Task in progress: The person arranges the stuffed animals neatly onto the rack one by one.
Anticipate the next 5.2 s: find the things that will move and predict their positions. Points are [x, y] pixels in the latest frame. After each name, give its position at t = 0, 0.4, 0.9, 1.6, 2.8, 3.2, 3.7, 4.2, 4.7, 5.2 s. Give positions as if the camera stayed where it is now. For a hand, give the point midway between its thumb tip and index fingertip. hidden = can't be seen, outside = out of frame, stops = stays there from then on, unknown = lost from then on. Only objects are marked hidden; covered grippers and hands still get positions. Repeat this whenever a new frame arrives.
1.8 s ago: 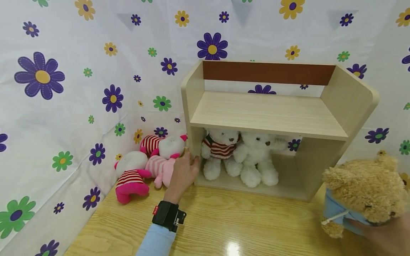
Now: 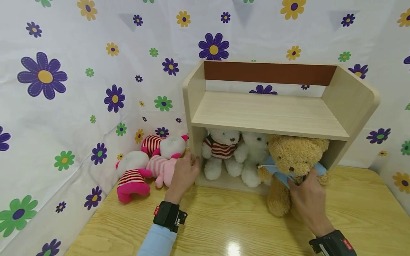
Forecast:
brown teddy bear in blue hoodie: [293, 174] [293, 166] [288, 159] stops
light pink striped plush hippo: [164, 171] [164, 171] [164, 171] [164, 171] [164, 171] [164, 171] [164, 171] [164, 171] [172, 170] [173, 170]
left hand: [193, 153] [193, 155] [192, 155] [189, 151] [192, 160] [192, 159] [190, 158] [176, 168] [177, 174] [176, 174]
right hand: [285, 173] [284, 161] [277, 154] [268, 180] [267, 165] [270, 164] [294, 170] [315, 165] [317, 156] [317, 156]

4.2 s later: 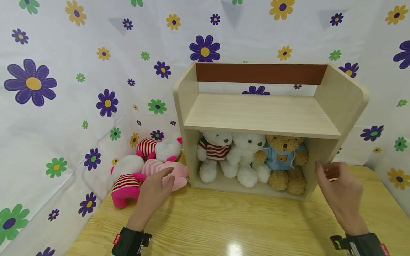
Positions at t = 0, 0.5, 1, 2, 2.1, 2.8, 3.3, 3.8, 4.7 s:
light pink striped plush hippo: [167, 173] [165, 174] [166, 173] [164, 178] [165, 178] [167, 192] [188, 194] [192, 193] [193, 192]
left hand: [171, 170] [172, 177] [171, 176] [166, 175] [163, 173] [159, 167] [181, 174] [181, 179] [182, 188]
right hand: [308, 164] [310, 155] stops

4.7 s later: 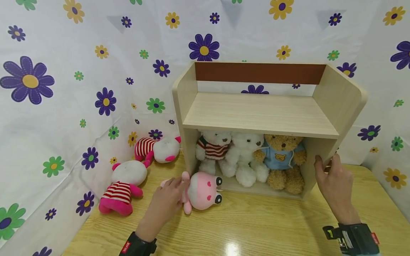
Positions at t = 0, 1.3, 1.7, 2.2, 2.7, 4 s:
light pink striped plush hippo: [192, 191] [193, 202] [195, 208] [203, 205] [242, 192] [293, 91]
left hand: [181, 187] [182, 200] [181, 204] [189, 201] [222, 190] [266, 111]
right hand: [308, 156] [307, 158] [306, 160] [303, 166] stops

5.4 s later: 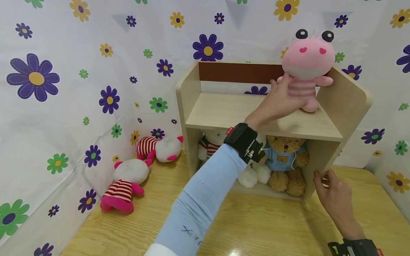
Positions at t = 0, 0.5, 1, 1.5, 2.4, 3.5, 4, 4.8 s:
white and pink plush panda with yellow glasses: [125, 185] [125, 185] [125, 185] [125, 185] [125, 185] [126, 182] [157, 191] [159, 191]
left hand: [296, 92] [277, 118] [283, 119] [297, 140] [196, 182] [132, 190] [145, 183] [143, 180]
right hand: [305, 170] [304, 171] [304, 173] [304, 174] [304, 175] [303, 177] stops

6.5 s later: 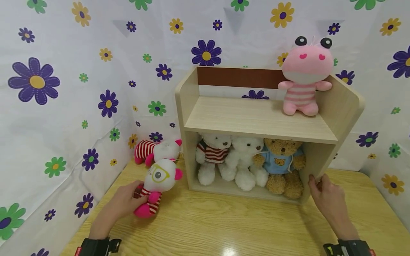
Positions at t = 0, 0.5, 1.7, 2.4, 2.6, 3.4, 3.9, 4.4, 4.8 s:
white and pink plush panda with yellow glasses: [156, 186] [171, 194] [231, 171] [251, 114] [251, 95] [256, 81] [254, 81] [255, 80] [257, 78]
left hand: [146, 188] [159, 194] [214, 187] [235, 137] [237, 120] [240, 97] [230, 104] [232, 104] [236, 102]

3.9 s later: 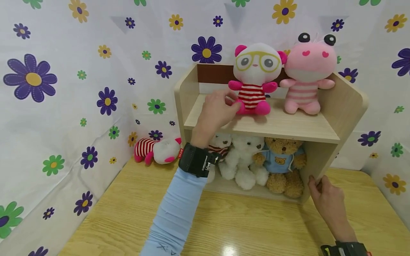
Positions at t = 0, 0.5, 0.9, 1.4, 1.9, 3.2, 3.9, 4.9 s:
left hand: [230, 102] [232, 102] [236, 101] [239, 106] [262, 128] [235, 189] [208, 188] [171, 175]

